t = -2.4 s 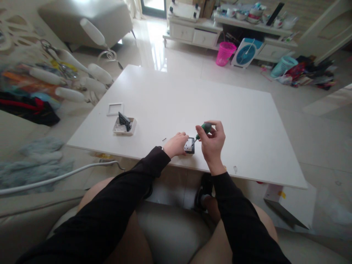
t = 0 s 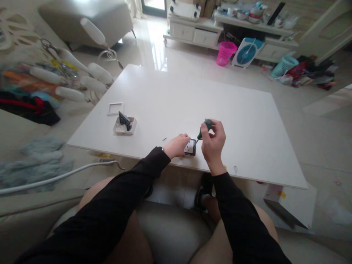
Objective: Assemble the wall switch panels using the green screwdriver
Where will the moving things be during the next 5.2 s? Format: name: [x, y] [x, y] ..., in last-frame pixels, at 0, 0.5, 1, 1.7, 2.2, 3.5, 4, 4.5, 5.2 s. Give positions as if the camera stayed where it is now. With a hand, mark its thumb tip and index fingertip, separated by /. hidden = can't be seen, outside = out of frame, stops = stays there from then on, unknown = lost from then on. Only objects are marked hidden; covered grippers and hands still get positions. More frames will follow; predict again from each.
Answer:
green screwdriver: [201, 134] [211, 132] [210, 132] [214, 131] [216, 130] [221, 131] stops
small metal screw: [164, 139] [164, 139] [164, 139] [176, 137] [185, 135] [190, 137] [191, 135] stops
left hand: [185, 154]/[189, 145] [182, 151]/[185, 143] [188, 153]/[189, 145] [163, 139]/[166, 139] [184, 134]/[184, 135] [191, 137]/[192, 137] [193, 135]/[192, 134] stops
right hand: [203, 124]/[204, 123] [217, 121]/[218, 122] [218, 120]/[218, 122] [221, 119]/[221, 122] [229, 117]/[226, 122] [249, 121]/[239, 125] stops

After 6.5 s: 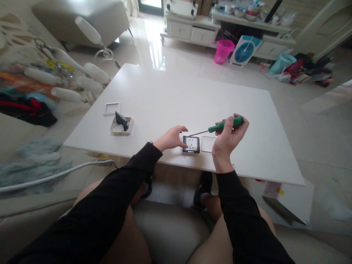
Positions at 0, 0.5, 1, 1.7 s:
green screwdriver: [216, 128] [214, 130] [208, 132] [206, 132]
left hand: [187, 148]/[188, 134] [185, 154]/[187, 139] stops
right hand: [233, 115]/[234, 117] [226, 117]/[229, 116] [217, 119]/[220, 116] [212, 120]/[216, 116]

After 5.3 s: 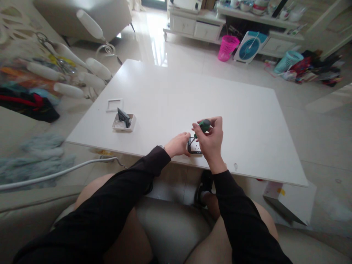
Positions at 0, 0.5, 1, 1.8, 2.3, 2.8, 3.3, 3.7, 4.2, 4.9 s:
right hand: [193, 124]/[204, 122] [195, 122]/[206, 121] [197, 122]/[205, 120] [197, 121]/[202, 123] [199, 120]/[204, 123] [197, 121]/[204, 124] [196, 121]/[204, 123] [197, 120]/[202, 122] [195, 121]/[204, 124] [200, 119]/[206, 120]

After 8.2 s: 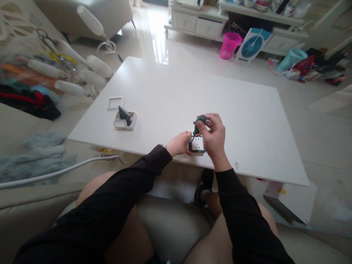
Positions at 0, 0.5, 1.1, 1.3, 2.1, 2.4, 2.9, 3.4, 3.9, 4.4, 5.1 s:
green screwdriver: [197, 129] [199, 129] [228, 124] [219, 133] [214, 136] [225, 134] [208, 138] [205, 139] [210, 136] [197, 143] [196, 144]
white square cover frame: hidden hidden [212, 142] [212, 142] [207, 137] [204, 128] [193, 124] [197, 123] [195, 125] [188, 142] [188, 144]
right hand: [196, 120]/[199, 120] [193, 122]/[204, 123] [225, 114]/[224, 118] [209, 131]/[215, 135] [210, 140]/[211, 142] [216, 129]/[217, 130] [198, 132]/[202, 132] [194, 132]/[199, 133] [198, 130]/[203, 127] [191, 150]/[191, 131] [191, 151]/[193, 134]

